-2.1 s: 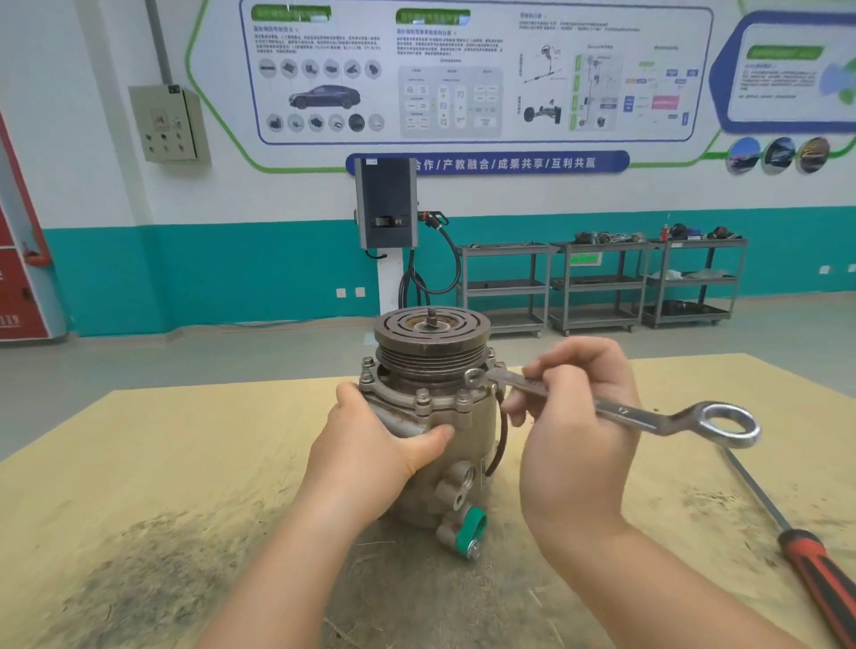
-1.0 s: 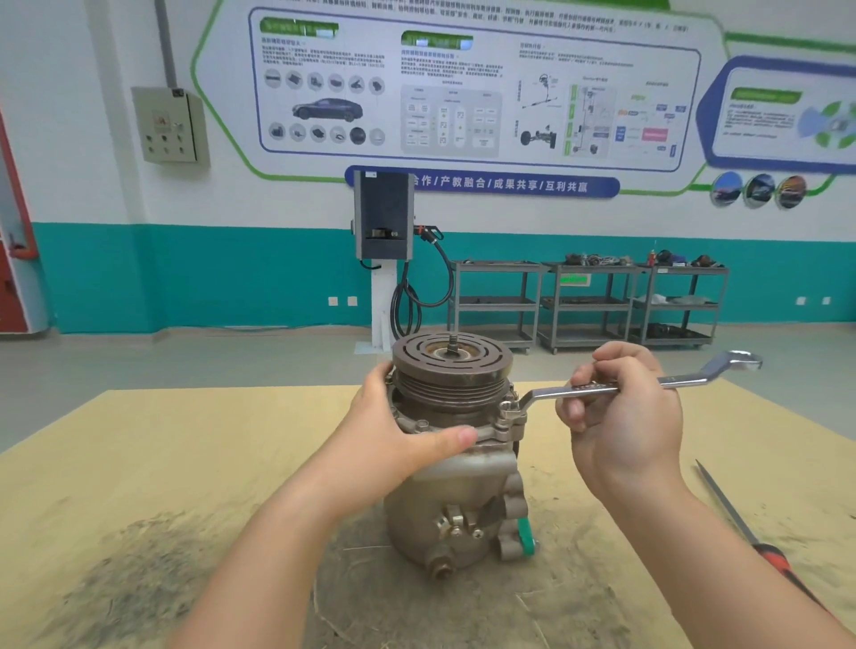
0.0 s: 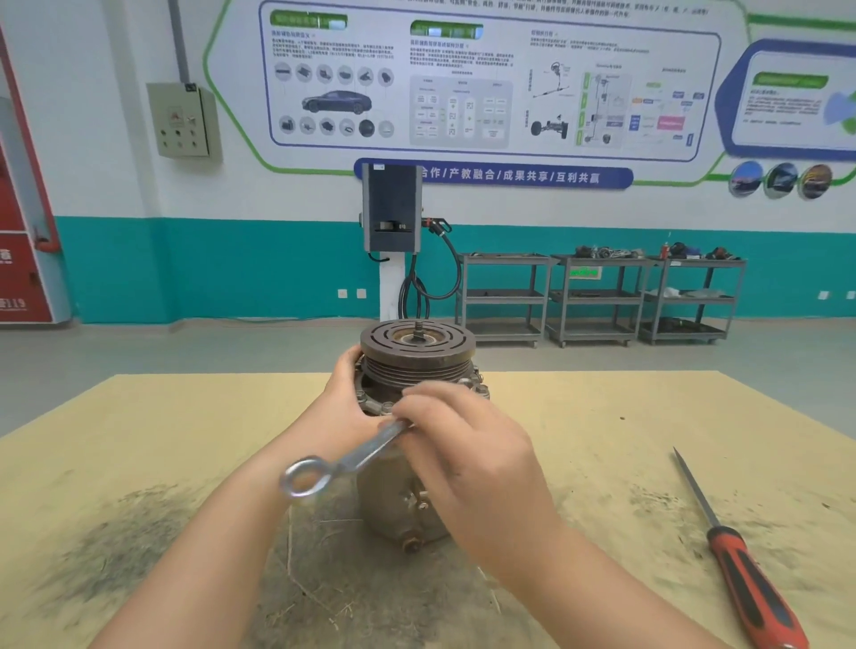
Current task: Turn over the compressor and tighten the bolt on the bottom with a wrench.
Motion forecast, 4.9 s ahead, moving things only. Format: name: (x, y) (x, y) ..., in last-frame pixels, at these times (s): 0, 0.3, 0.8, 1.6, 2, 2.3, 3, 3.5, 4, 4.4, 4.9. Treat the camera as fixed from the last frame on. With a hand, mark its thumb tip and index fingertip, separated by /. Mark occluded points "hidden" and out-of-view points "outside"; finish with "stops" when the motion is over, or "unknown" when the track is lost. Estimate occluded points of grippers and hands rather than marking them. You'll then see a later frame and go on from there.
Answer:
metal compressor with pulley: (415, 431) (419, 433) (420, 433) (421, 432) (420, 432) (420, 433) (422, 434) (419, 432) (418, 434) (418, 406) (419, 431)
silver offset ring wrench: (381, 439) (596, 356) (570, 383) (575, 335) (555, 364) (580, 387) (573, 362) (558, 380) (497, 495) (375, 474) (571, 363)
left hand: (429, 417)/(382, 341) (438, 416)/(376, 332) (430, 415)/(372, 333) (429, 414)/(373, 333) (429, 414)/(372, 336) (427, 416)/(372, 336) (426, 420)/(375, 337) (426, 425)/(376, 342) (424, 429)/(376, 342) (413, 431)/(375, 340) (426, 428)/(376, 340)
right hand: (407, 413)/(400, 403) (564, 352)/(570, 335) (553, 373)/(547, 364) (561, 303)/(524, 320) (538, 345)/(540, 337) (569, 355)/(564, 355) (557, 347)/(553, 335) (550, 366)/(546, 361) (466, 419)/(449, 442) (388, 455)/(376, 441) (571, 357)/(574, 337)

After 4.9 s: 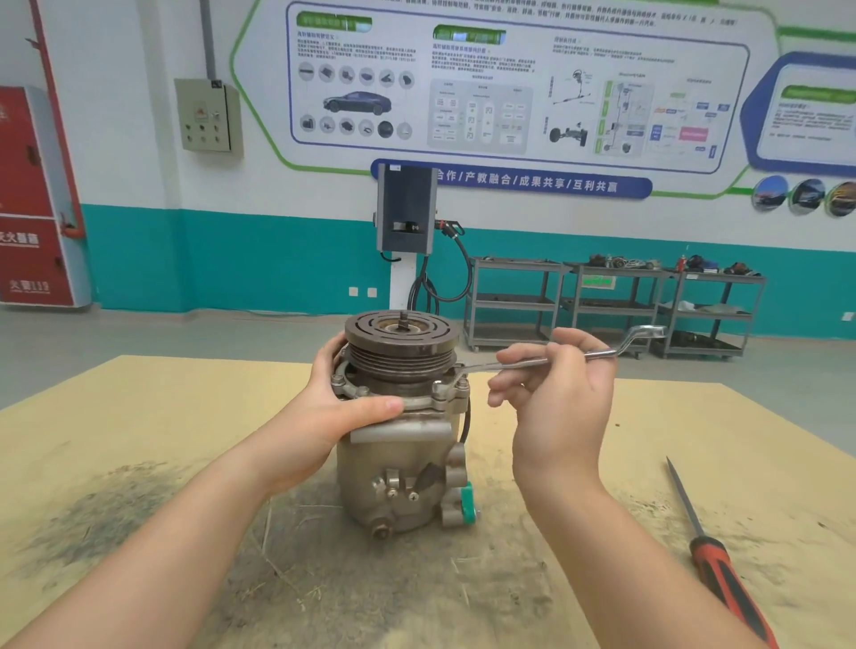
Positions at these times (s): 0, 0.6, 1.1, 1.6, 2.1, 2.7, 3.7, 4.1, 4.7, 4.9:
metal compressor with pulley: (399, 420) (402, 421) (399, 391) (400, 422) (400, 423) (400, 401) (398, 424) (398, 424) (400, 426) (402, 435)
silver offset ring wrench: (551, 360) (557, 426) (343, 442) (566, 347) (546, 389) (380, 464) (534, 382) (553, 414) (578, 428) (599, 413)
left hand: (402, 416)/(364, 330) (400, 424)/(363, 331) (400, 417)/(361, 329) (401, 414)/(358, 329) (400, 412)/(358, 332) (396, 421)/(362, 330) (398, 417)/(358, 331) (402, 409)/(354, 325) (392, 413)/(371, 338) (384, 415)/(372, 346)
right hand: (552, 354)/(555, 333) (542, 379)/(527, 375) (367, 427)/(348, 413) (537, 342)/(552, 316) (533, 379)/(532, 364) (380, 433)/(371, 419) (523, 380)/(525, 369) (534, 404)/(534, 391) (540, 372)/(524, 370) (580, 378)/(569, 380)

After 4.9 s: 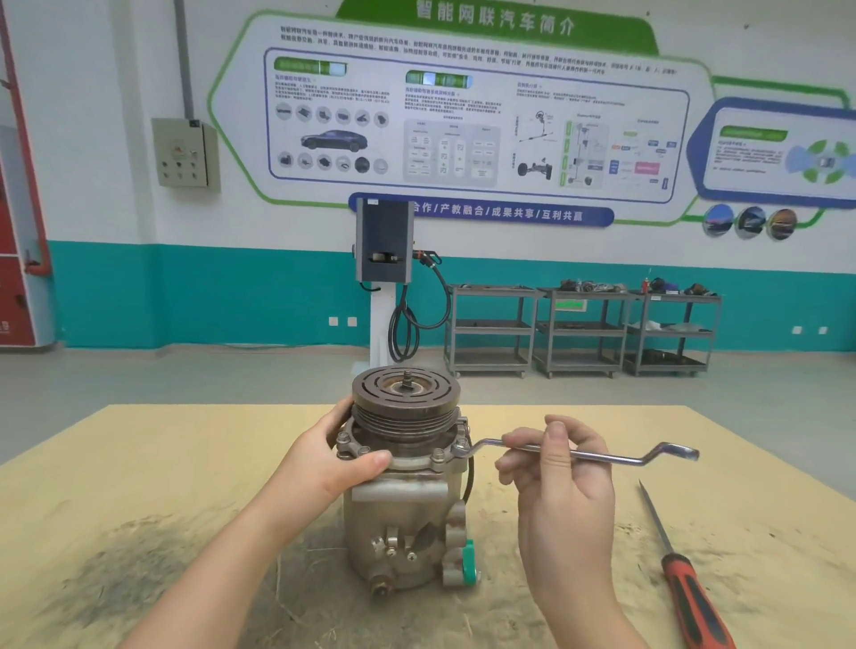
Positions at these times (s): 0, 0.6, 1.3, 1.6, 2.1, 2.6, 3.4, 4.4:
metal compressor with pulley: (404, 478) (397, 519) (391, 529) stops
silver offset ring wrench: (575, 454) (545, 458) (489, 567) (580, 472) (587, 562) (587, 540) (543, 460) (577, 563)
left hand: (388, 461)/(372, 394) (390, 520)/(333, 408) (420, 570)/(339, 429) (411, 556)/(343, 435) (417, 556)/(341, 435) (417, 555)/(339, 436) (412, 552)/(348, 437) (407, 551)/(339, 441)
right hand: (558, 423)/(548, 425) (526, 447)/(530, 436) (441, 516)/(432, 501) (547, 462)/(534, 468) (546, 490)/(534, 528) (516, 480)/(493, 476) (535, 435)/(534, 442) (500, 492)/(470, 479)

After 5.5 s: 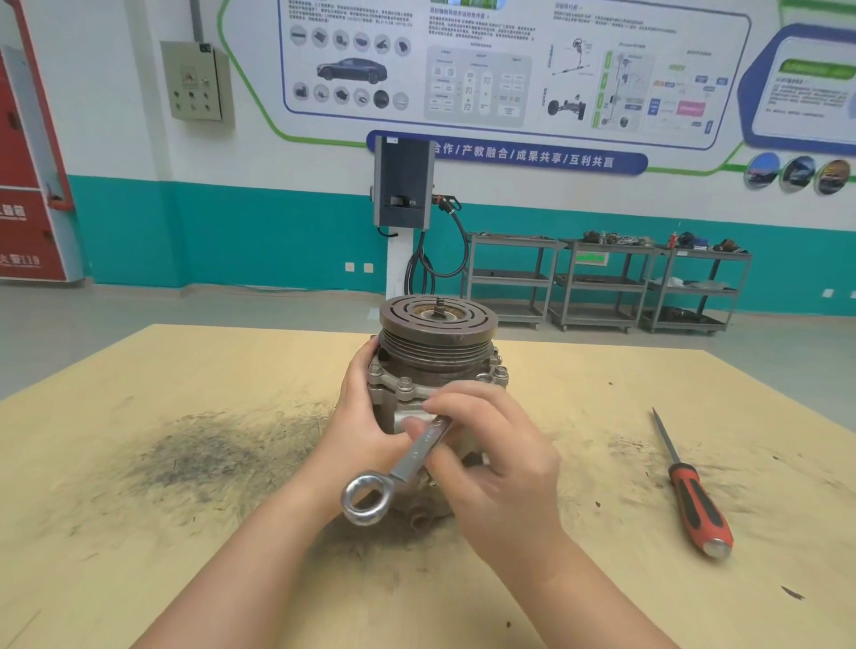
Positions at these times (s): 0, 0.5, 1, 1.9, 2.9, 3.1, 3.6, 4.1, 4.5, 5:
metal compressor with pulley: (433, 401) (435, 409) (435, 409) (437, 411) (442, 409) (454, 411) (450, 411) (431, 407) (429, 407) (424, 406)
silver offset ring wrench: (423, 444) (617, 374) (600, 393) (601, 364) (671, 407) (648, 376) (576, 372) (566, 452) (609, 393) (579, 362)
left hand: (457, 423)/(393, 331) (449, 425)/(384, 330) (451, 425)/(386, 331) (451, 429)/(390, 333) (465, 430)/(397, 339) (512, 427)/(407, 340) (452, 413)/(402, 344) (487, 404)/(360, 347) (477, 405)/(348, 338) (452, 412)/(357, 326)
right hand: (423, 414)/(429, 407) (587, 358)/(573, 359) (578, 364)/(574, 367) (582, 340)/(561, 350) (629, 348)/(619, 345) (613, 349)/(642, 334) (551, 350)/(569, 334) (524, 375)/(527, 380) (558, 352)/(538, 338) (555, 351)/(577, 335)

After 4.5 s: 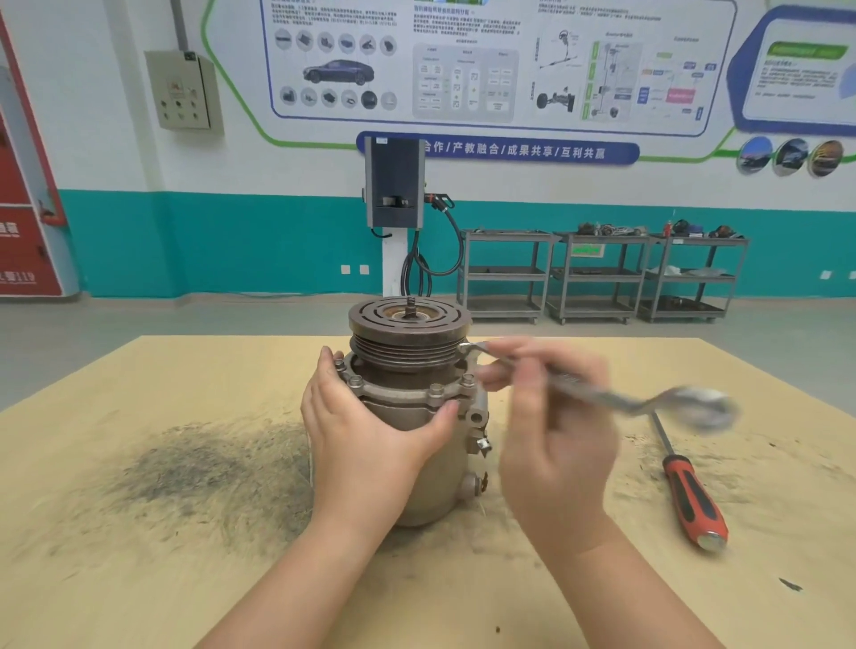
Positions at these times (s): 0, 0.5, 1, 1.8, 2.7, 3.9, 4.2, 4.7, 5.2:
silver offset ring wrench: (583, 389) (560, 357) (546, 374) (396, 464) (546, 366) (592, 375) (554, 358) (566, 399) (582, 371)
left hand: (458, 406)/(327, 343) (432, 414)/(337, 330) (407, 412)/(340, 330) (411, 418)/(336, 337) (430, 414)/(344, 335) (420, 411)/(342, 331) (420, 412)/(341, 330) (422, 413)/(347, 337) (421, 419)/(339, 329)
right hand: (530, 348)/(508, 335) (536, 347)/(557, 330) (531, 354)/(529, 353) (399, 417)/(394, 404) (531, 357)/(528, 346) (543, 335)/(535, 341) (530, 335)/(521, 335) (516, 360)/(498, 357) (547, 344)/(535, 342)

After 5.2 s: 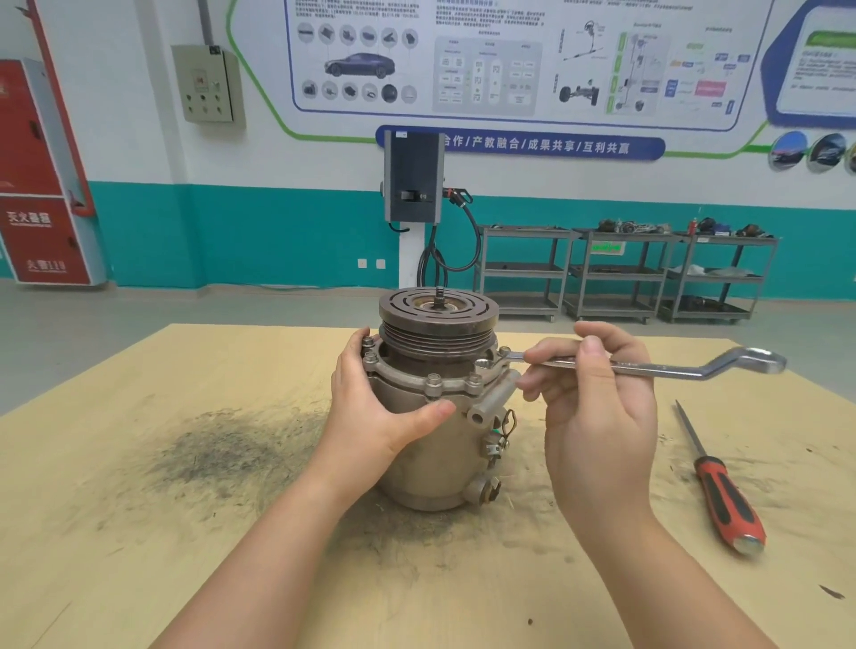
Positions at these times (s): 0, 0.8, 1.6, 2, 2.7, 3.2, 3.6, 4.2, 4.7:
metal compressor with pulley: (435, 399) (434, 398) (437, 398) (437, 399) (452, 397) stops
silver offset ring wrench: (626, 367) (566, 439) (597, 356) (602, 367) (656, 375) (623, 353) (529, 451) (628, 357) (629, 366)
left hand: (456, 411)/(372, 321) (458, 414)/(376, 324) (460, 413)/(378, 321) (456, 414)/(375, 327) (492, 391)/(393, 355) (462, 402)/(382, 315) (474, 402)/(376, 319) (456, 397)/(383, 314) (451, 396)/(382, 314)
right hand: (589, 338)/(577, 337) (498, 380)/(478, 353) (571, 348)/(568, 334) (569, 355)/(563, 348) (610, 338)/(600, 320) (594, 349)/(609, 326) (489, 384)/(498, 385) (601, 346)/(619, 324) (616, 346)/(614, 345)

